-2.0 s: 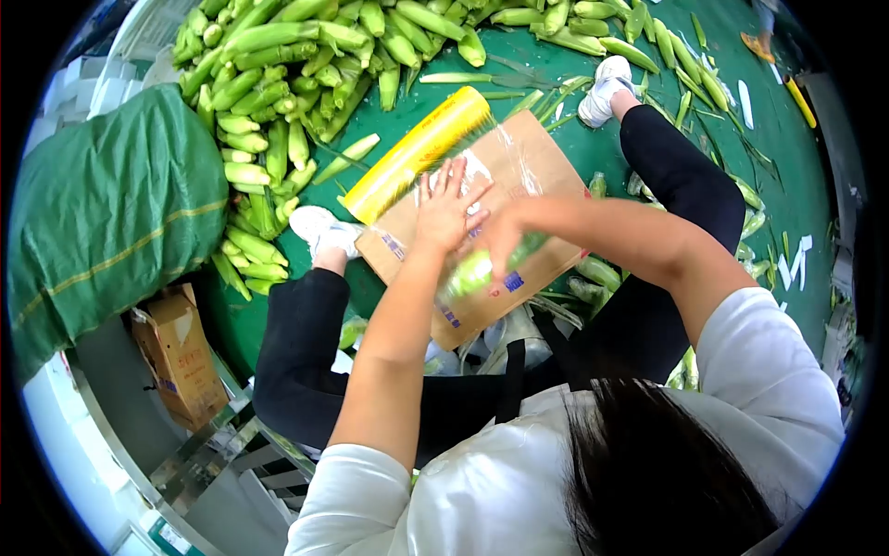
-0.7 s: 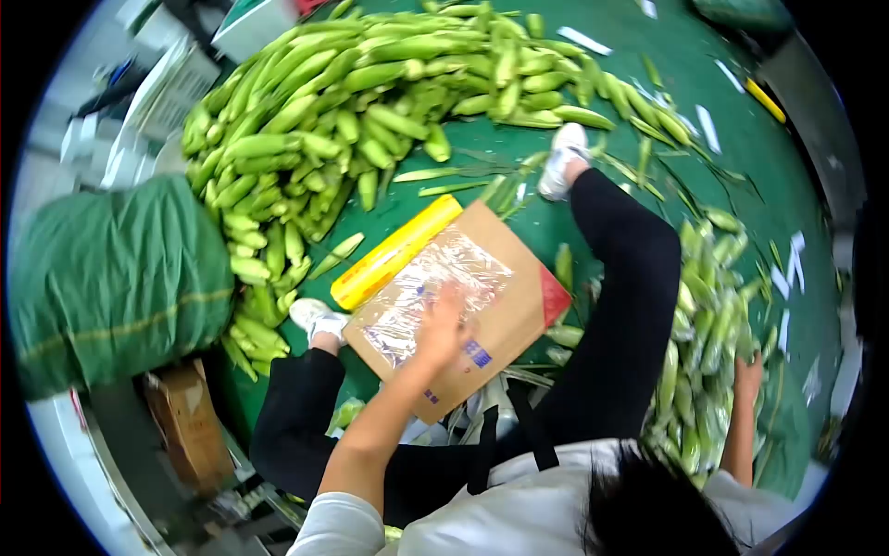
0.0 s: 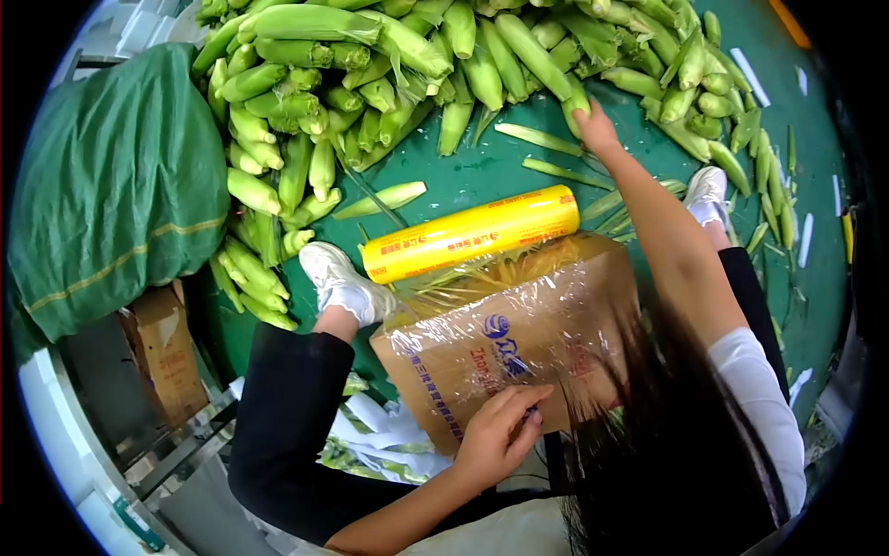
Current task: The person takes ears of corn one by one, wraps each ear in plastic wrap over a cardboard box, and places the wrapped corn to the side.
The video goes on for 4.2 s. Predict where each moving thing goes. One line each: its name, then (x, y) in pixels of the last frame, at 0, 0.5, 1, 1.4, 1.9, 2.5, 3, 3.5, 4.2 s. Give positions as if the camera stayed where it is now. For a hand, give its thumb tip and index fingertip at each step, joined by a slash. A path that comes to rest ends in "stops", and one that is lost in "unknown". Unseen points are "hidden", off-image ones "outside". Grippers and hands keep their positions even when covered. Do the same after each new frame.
ear of corn: (575, 106) (465, 396) (468, 359) (520, 357) (489, 370) (502, 392) (500, 348) (588, 538) outside
left hand: (535, 413)/(544, 387) (444, 396)/(469, 365) (482, 375)/(463, 339) (517, 369)/(526, 342) (448, 403)/(438, 393) (471, 365)/(469, 351) (487, 317)/(495, 287) (534, 399)/(555, 375) outside/(597, 551)
right hand: (572, 109)/(582, 101) (523, 430)/(521, 391) (661, 318)/(668, 303) (597, 346)/(592, 339) (533, 368)/(496, 356) (494, 386)/(499, 344) (488, 377)/(472, 343) (580, 541)/(546, 517) outside/(655, 554)

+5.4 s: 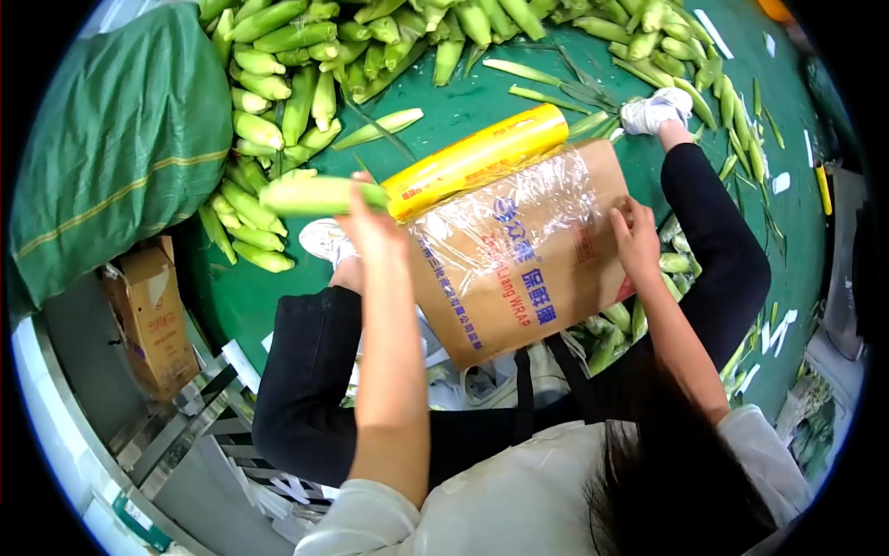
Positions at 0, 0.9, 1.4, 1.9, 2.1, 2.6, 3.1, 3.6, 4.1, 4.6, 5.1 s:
ear of corn: (322, 196) (494, 223) (507, 247) (509, 241) (508, 220) (519, 264) (603, 396) (523, 484) (382, 492) hidden hidden
ear of corn: (263, 256) (263, 256) (263, 256) (263, 256) (263, 256) (263, 256) (263, 256) (263, 256) (263, 256) (260, 259) (465, 204)
left hand: (345, 182)/(340, 180) (496, 296)/(478, 268) (452, 280)/(448, 277) (464, 195)/(447, 194) (500, 238)/(485, 210) (534, 214)/(541, 190) (555, 280)/(561, 245) (462, 487)/(459, 478) (357, 489)/(350, 475) (262, 248)/(270, 241) (438, 248)/(423, 200)
right hand: (614, 214)/(626, 198) (532, 235)/(488, 209) (549, 258)/(518, 233) (485, 201)/(477, 175) (486, 205)/(491, 175) (520, 288)/(502, 252) (617, 403)/(581, 402) (539, 510)/(487, 466) (512, 303)/(495, 270) (620, 241)/(623, 209) (579, 233)/(588, 239)

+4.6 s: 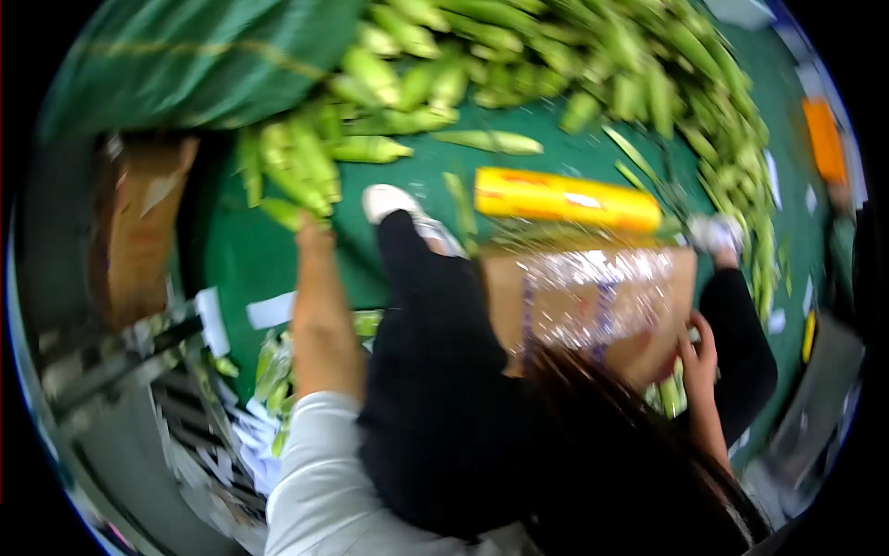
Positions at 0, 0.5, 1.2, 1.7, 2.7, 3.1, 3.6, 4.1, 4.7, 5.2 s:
ear of corn: (292, 215) (621, 272) (619, 322) (617, 321) (697, 500) hidden hidden hidden hidden hidden
ear of corn: (368, 149) (368, 149) (368, 149) (368, 149) (368, 149) (368, 149) (384, 157) (618, 314) (610, 318) (609, 336)
left hand: (297, 204)/(308, 199) (573, 301)/(575, 247) (547, 353)/(560, 348) (563, 288)/(562, 259) (601, 392)/(625, 370) (379, 138)/(372, 131) (373, 139)/(392, 143) (585, 335)/(610, 291) (558, 353)/(562, 341) (558, 312)/(559, 298)
right hand: (681, 340)/(691, 314) (647, 321)/(647, 328) (632, 327)/(627, 302) (610, 281)/(630, 243) (701, 515)/(690, 483) (752, 452)/(763, 447) (670, 325)/(684, 309) (659, 336)/(654, 345) (622, 332)/(628, 303) (631, 311)/(631, 287)

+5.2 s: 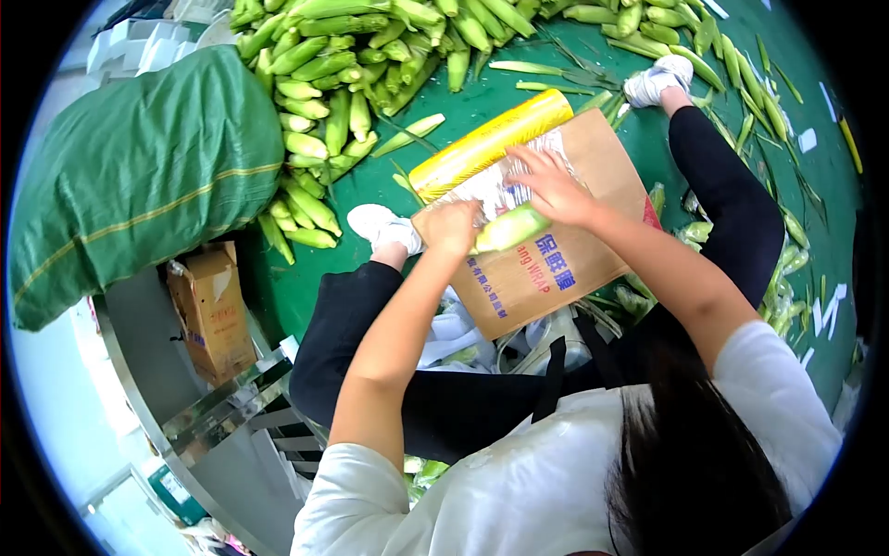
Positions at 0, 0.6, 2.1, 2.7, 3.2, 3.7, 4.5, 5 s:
ear of corn: (314, 208) (314, 208) (316, 205) (321, 203) (516, 171) (503, 212) (507, 209) (525, 199)
left hand: (475, 229)/(470, 219) (532, 182)/(535, 161) (315, 196)/(326, 207) (320, 192)/(330, 199) (494, 204)/(489, 158) (500, 266)/(489, 241) (468, 188)/(450, 160) (521, 157)/(526, 135)
right hand: (531, 196)/(510, 177) (521, 245)/(498, 214) (611, 185)/(627, 163) (605, 179)/(612, 184) (613, 180)/(610, 184) (520, 223)/(491, 188) (486, 168)/(485, 134) (523, 233)/(502, 196)

